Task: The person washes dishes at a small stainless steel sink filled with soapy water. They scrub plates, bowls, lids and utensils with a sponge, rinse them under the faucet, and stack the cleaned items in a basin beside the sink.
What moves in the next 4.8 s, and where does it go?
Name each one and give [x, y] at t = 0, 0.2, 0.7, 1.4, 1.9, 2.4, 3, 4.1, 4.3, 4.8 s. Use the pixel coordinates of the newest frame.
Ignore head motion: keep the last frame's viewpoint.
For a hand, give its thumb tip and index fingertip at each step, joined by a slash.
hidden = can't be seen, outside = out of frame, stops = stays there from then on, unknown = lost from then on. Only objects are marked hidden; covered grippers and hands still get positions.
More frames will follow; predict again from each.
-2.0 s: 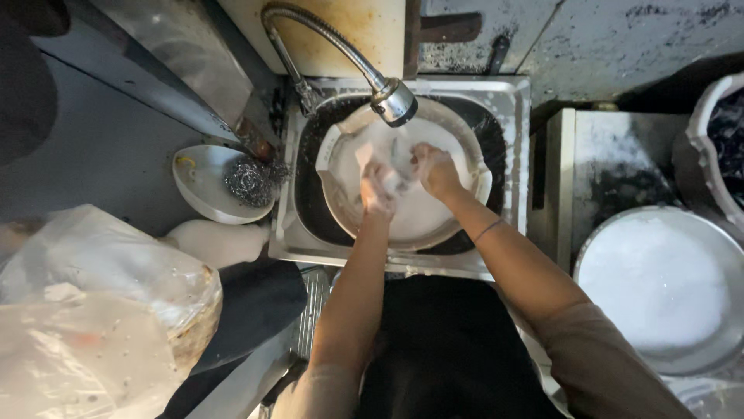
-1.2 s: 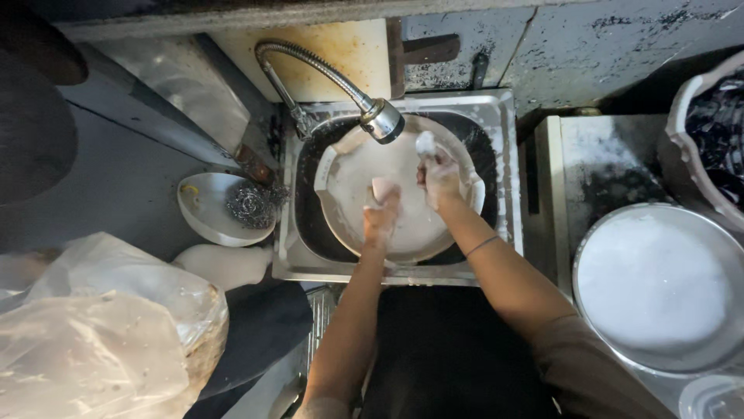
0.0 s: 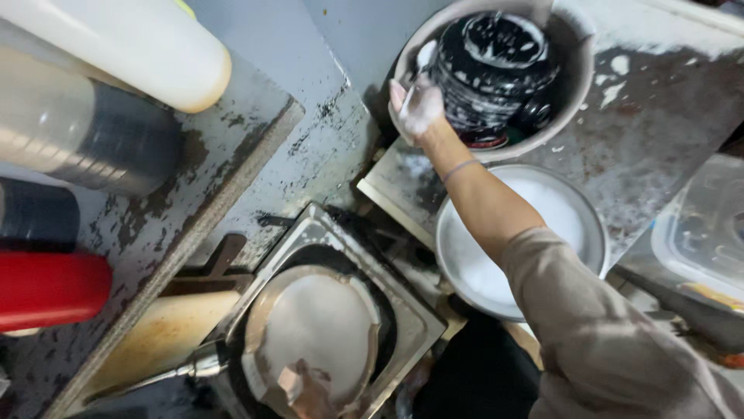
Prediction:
pink sponge: [289, 379] [291, 387] [298, 388] [277, 340] [277, 342] [272, 348] [279, 347] [288, 329] [293, 324] [312, 294]
bunch of metal spoons: hidden hidden hidden [302, 323] [291, 330] [293, 348] [291, 340] [292, 313] [301, 303] [327, 276]
left hand: [291, 350]/[284, 355] [295, 365]/[287, 370] [304, 363]/[298, 368] [283, 319]/[281, 317] [271, 334]/[267, 329] [258, 343]/[265, 330] [278, 339]/[286, 324] [311, 315]/[309, 306] [321, 311]/[313, 300] [334, 303]/[319, 289]
right hand: [421, 74]/[395, 81] [403, 132]/[385, 131] [324, 354]/[322, 347] [300, 326]/[303, 322] [280, 335]/[289, 338] [291, 347]/[301, 349] [301, 345]/[311, 343] [328, 323]/[338, 325] [325, 311]/[329, 310] [311, 288]/[312, 286]

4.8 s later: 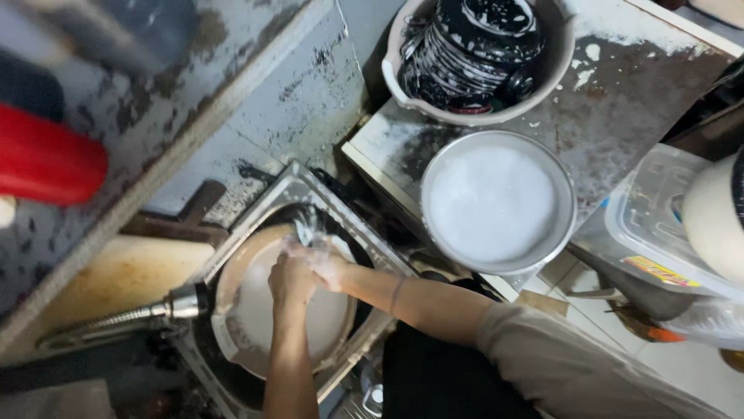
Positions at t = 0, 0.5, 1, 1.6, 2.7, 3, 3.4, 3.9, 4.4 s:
pink sponge: [293, 250] [301, 267] [339, 271] [298, 321] [248, 291] [258, 286] [222, 318] [253, 278] [205, 321]
bunch of metal spoons: [309, 233] [409, 89] [499, 88] hidden hidden hidden hidden hidden hidden
bunch of mixed cutlery: hidden hidden hidden hidden [285, 283] [286, 301] [288, 266] [287, 284] [291, 271]
left hand: [315, 260]/[299, 246] [319, 272]/[296, 260] [347, 284]/[327, 265] [310, 325]/[280, 322] [246, 274]/[230, 285] [245, 279]/[247, 271] [218, 299]/[224, 288] [238, 270]/[242, 264] [240, 329]/[201, 317]
right hand: [293, 243]/[292, 243] [395, 118]/[402, 123] [492, 96]/[484, 86] [289, 299]/[284, 279] [268, 287]/[276, 294] [268, 298]/[286, 307] [274, 272]/[276, 278] [271, 289]/[254, 264] [265, 261]/[259, 274]

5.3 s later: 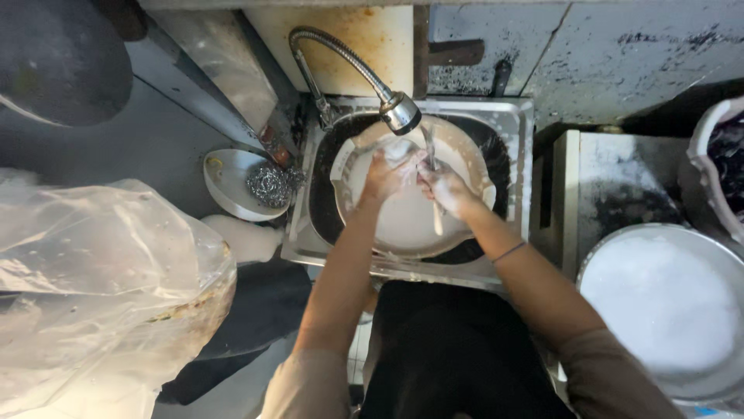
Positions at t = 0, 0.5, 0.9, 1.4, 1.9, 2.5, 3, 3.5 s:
pink sponge: [396, 151] [386, 159] [375, 170] [373, 224] [394, 225] [399, 230] [362, 182] [391, 173]
bunch of mixed cutlery: [431, 180] [433, 197] [462, 193] outside outside hidden hidden hidden
left hand: [415, 147]/[417, 143] [399, 145]/[404, 144] [373, 150]/[381, 150] [380, 197]/[384, 204] [407, 213]/[401, 213] [405, 237]/[407, 222] [375, 179]/[362, 163] [411, 164]/[399, 156]
right hand: [417, 163]/[411, 169] [416, 190]/[413, 196] [461, 209]/[455, 206] outside outside [402, 194]/[401, 180] [395, 216]/[383, 200] [426, 166]/[421, 154]

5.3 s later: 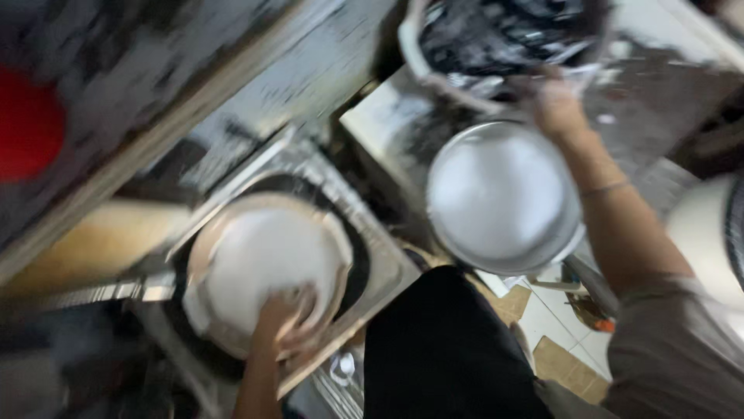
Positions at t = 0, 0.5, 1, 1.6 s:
beige plastic wash basin: [267, 277] [261, 271] [275, 271] [241, 258]
left hand: [314, 312]/[306, 285] [290, 286]/[270, 267] [345, 275]/[319, 253] [354, 217]/[356, 213]
right hand: [525, 92]/[525, 75] [346, 246]/[344, 229] [333, 226]/[336, 225] [280, 295]/[291, 288]

